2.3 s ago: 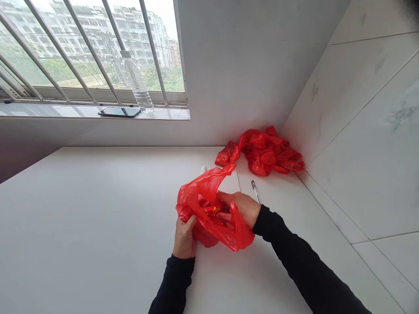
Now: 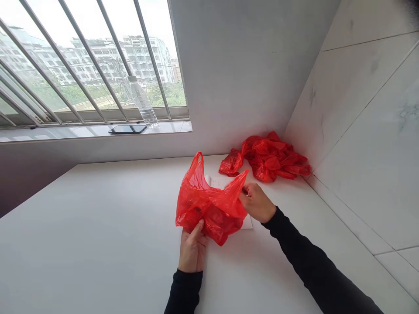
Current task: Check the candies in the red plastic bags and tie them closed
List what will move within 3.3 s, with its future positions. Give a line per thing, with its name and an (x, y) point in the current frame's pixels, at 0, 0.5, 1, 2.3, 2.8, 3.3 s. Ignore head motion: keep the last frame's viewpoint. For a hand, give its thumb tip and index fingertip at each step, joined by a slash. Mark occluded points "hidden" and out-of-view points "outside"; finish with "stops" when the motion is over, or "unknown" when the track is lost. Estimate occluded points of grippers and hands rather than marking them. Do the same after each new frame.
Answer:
red plastic bag of candies: (209, 208) (214, 208) (240, 260) (259, 266) (233, 278) (223, 297)
left hand: (203, 218)/(198, 205) (194, 218)/(197, 208) (162, 247)/(164, 237) (248, 240)/(241, 278) (207, 221)/(212, 212) (222, 236)/(226, 228)
right hand: (233, 192)/(236, 199) (249, 169)/(246, 176) (249, 169)/(237, 179) (250, 251)/(221, 225) (238, 241)/(234, 242) (231, 303)/(226, 290)

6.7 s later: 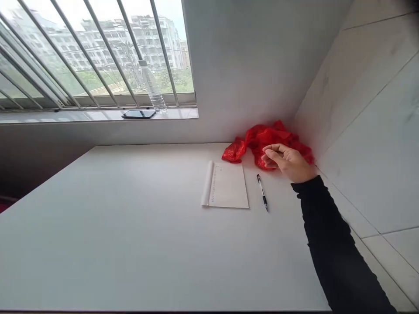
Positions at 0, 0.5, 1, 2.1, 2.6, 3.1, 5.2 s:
red plastic bag of candies: (263, 157) (267, 153) (259, 154) (205, 235) (210, 238) (203, 234) (211, 234)
right hand: (266, 151)/(264, 153) (266, 161)/(269, 157) (273, 150)/(274, 151) (214, 215)/(215, 216) (217, 219)/(218, 220) (212, 216)/(209, 213) (228, 199)/(251, 207)

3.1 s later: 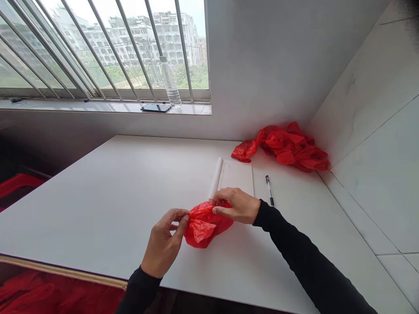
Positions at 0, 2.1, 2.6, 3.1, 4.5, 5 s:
red plastic bag of candies: (206, 225) (213, 224) (220, 220) (221, 221) (209, 232) (206, 235)
left hand: (188, 216)/(189, 216) (161, 241)/(155, 224) unknown
right hand: (216, 208)/(214, 205) (233, 193)/(255, 203) (230, 195)/(253, 206) (229, 190)/(252, 215) (232, 204)/(257, 231) (236, 213)/(259, 238)

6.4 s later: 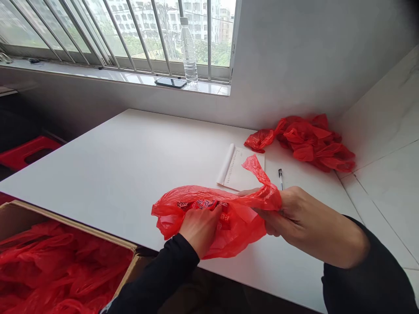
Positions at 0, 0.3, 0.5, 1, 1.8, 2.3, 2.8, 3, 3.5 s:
red plastic bag of candies: (216, 220) (214, 209) (213, 212) (210, 210) (237, 206) (254, 218) (258, 217) (246, 229) (235, 224)
left hand: (208, 221)/(220, 211) (173, 221)/(171, 188) (162, 223)/(152, 209) (180, 209)/(159, 173) (189, 153)/(208, 155) (245, 186)/(247, 196) unknown
right hand: (255, 202)/(274, 229) (259, 179)/(271, 203) (259, 178)/(268, 197) (267, 174)/(254, 170) (291, 156)/(279, 140) (245, 178)/(243, 179) (244, 217)/(238, 207) (249, 189)/(235, 167) (248, 178)/(235, 169)

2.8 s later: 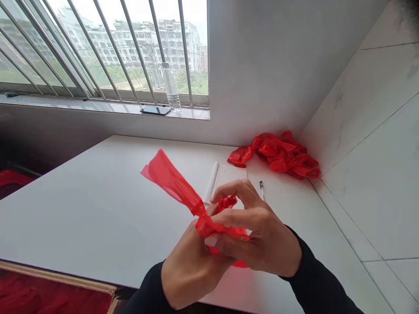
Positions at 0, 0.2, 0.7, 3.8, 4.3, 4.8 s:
red plastic bag of candies: (223, 237) (217, 249) (210, 246) hidden hidden hidden
red plastic bag of candies: hidden hidden hidden (303, 159) (285, 154) (224, 192)
right hand: (211, 239)/(207, 231) (219, 213)/(208, 194) (218, 204)/(209, 195) (294, 166)/(298, 159) (281, 156)/(278, 156) (242, 170)/(237, 176)

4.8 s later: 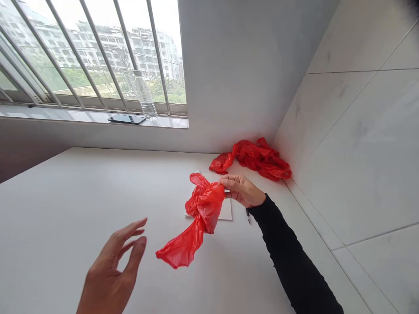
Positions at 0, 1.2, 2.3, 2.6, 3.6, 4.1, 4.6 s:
red plastic bag of candies: (205, 206) (183, 234) (178, 246) (177, 242) (178, 247) (179, 247) (172, 259)
left hand: (148, 240)/(147, 224) (163, 231)/(166, 231) (141, 251)/(145, 245) (143, 250)/(140, 248) (141, 264)/(136, 256) (132, 264)/(117, 310) (136, 263)/outside
right hand: (222, 181)/(218, 188) (206, 216)/(204, 219) (203, 223)/(201, 208) (204, 248)/(207, 231) (221, 224)/(215, 211) (222, 227)/(236, 230) (199, 252)/(182, 253)

